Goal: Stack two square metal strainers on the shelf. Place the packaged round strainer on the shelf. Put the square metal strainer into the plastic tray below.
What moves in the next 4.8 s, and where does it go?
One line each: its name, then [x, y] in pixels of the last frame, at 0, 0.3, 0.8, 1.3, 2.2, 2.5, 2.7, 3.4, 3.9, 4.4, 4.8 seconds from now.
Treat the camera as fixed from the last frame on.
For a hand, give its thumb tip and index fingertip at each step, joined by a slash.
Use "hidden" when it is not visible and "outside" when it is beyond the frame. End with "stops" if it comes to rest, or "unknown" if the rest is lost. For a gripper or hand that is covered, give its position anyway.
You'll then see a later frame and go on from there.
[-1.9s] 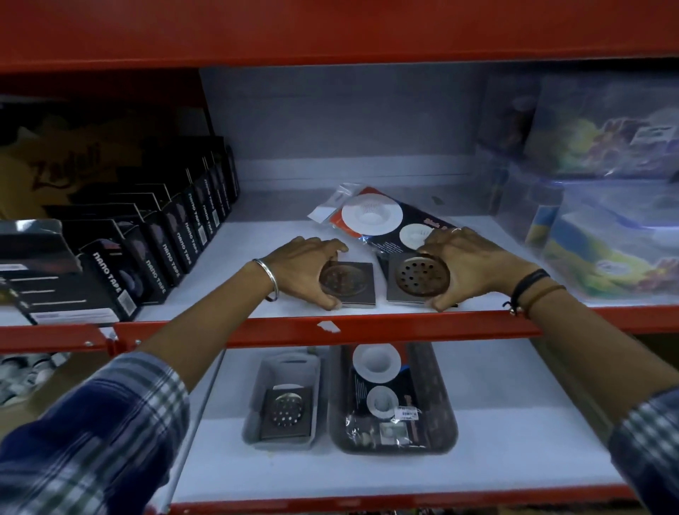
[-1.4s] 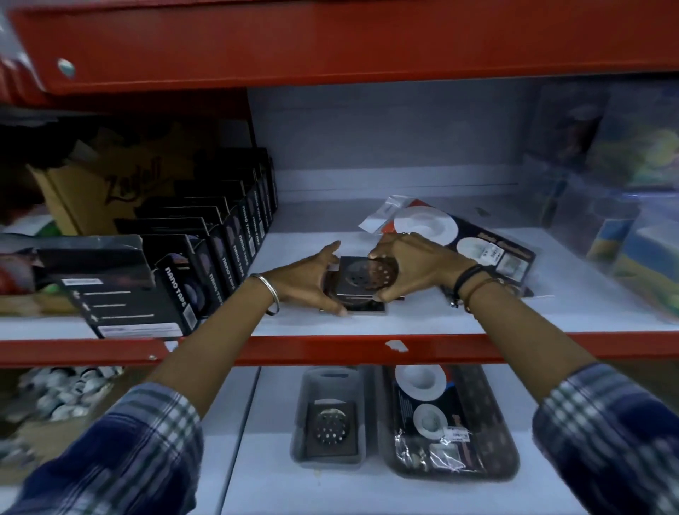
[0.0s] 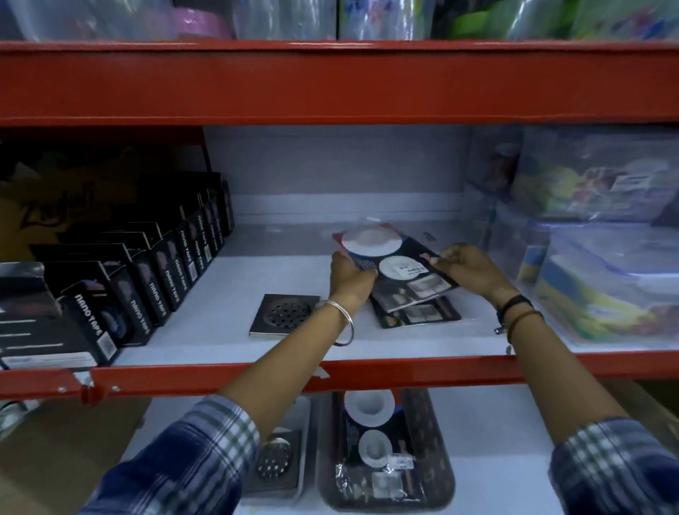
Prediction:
square metal strainer: hidden hidden hidden hidden [97, 390] [97, 390] [97, 390] [97, 390] [231, 342] [252, 325] [196, 497]
square metal strainer: [285, 314] [285, 314] [285, 314] [285, 314] [264, 323] [257, 474] [258, 455] [248, 460] [245, 470] stops
packaged round white strainers: [393, 264] [402, 272] [406, 295] stops
left hand: [378, 273]/[362, 255] [382, 284]/[370, 273] [376, 314]/[374, 305] [276, 304]/[266, 266] [212, 333]/[207, 291] [215, 337]/[209, 294] stops
right hand: [431, 260]/[444, 272] [433, 278]/[446, 290] [441, 313]/[452, 313] [345, 311]/[354, 278] [258, 363]/[262, 295] outside/[255, 454] [254, 499]/[264, 437] [248, 480]/[260, 424] [282, 345]/[274, 307] [275, 340]/[292, 311] outside/[250, 428]

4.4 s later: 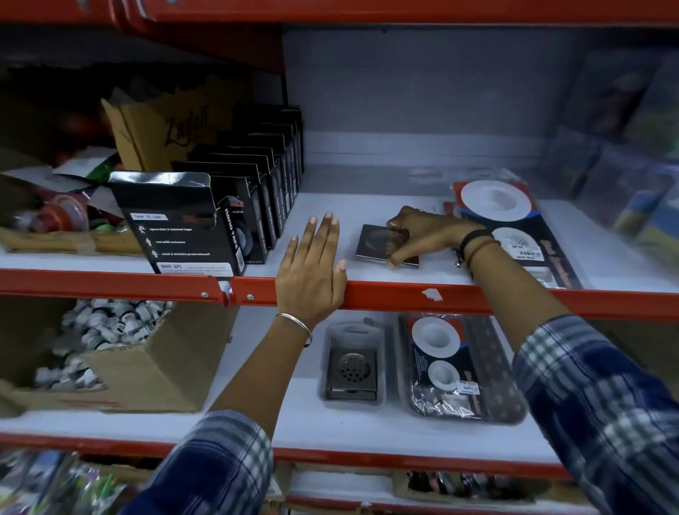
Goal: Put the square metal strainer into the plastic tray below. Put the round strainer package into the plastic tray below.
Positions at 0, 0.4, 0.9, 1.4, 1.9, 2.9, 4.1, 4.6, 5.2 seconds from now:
square metal strainer: [384, 245] [411, 353] [350, 370] [350, 375] [356, 376] stops
packaged round white strainers: [509, 228] [509, 228] [509, 228] [509, 228] [509, 228] [558, 191] [468, 387] [479, 393] [479, 393]
packaged round white strainers: hidden hidden hidden hidden hidden hidden [495, 240] [496, 241] [533, 265]
left hand: [339, 260]/[329, 223] [339, 259]/[328, 222] [337, 261]/[327, 222] [335, 261]/[329, 222] [462, 236]/[445, 189] [522, 277]/[490, 225] [461, 409]/[445, 408] [481, 256]/[447, 235] [519, 331]/[500, 304]
right hand: [386, 266]/[394, 243] [425, 402]/[393, 332] [353, 390]/[354, 348] [346, 374]/[352, 349] [482, 292]/[481, 269] [636, 231]/[645, 201] [519, 398]/[518, 399] [550, 249]/[568, 257] [612, 285]/[630, 298]

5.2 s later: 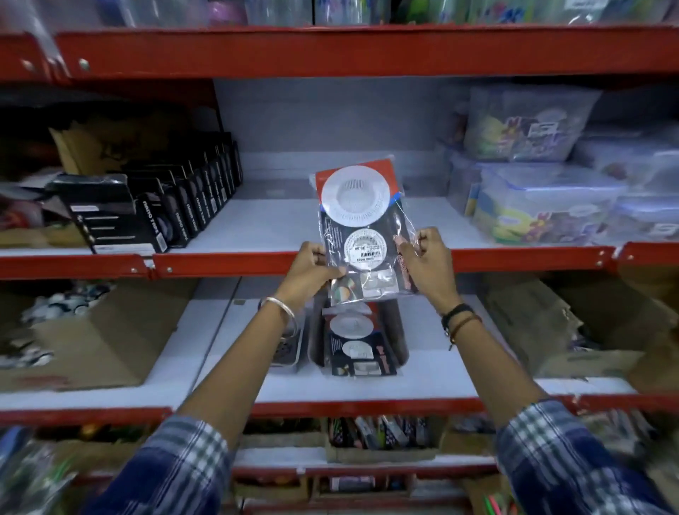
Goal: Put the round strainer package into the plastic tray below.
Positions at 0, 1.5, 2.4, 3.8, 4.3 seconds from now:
packaged round white strainers: [362, 230] [350, 333] stops
small clear plastic tray: [286, 342] [279, 336] [280, 344] [277, 335] [277, 360]
left hand: [343, 272]/[329, 255] [272, 355]/[269, 336] [275, 354]/[274, 324] [286, 365]/[278, 362] [264, 396]/[281, 390]
right hand: [399, 237]/[413, 244] [292, 343]/[293, 329] [273, 360]/[279, 329] [344, 358]/[346, 358] [353, 389]/[347, 386]

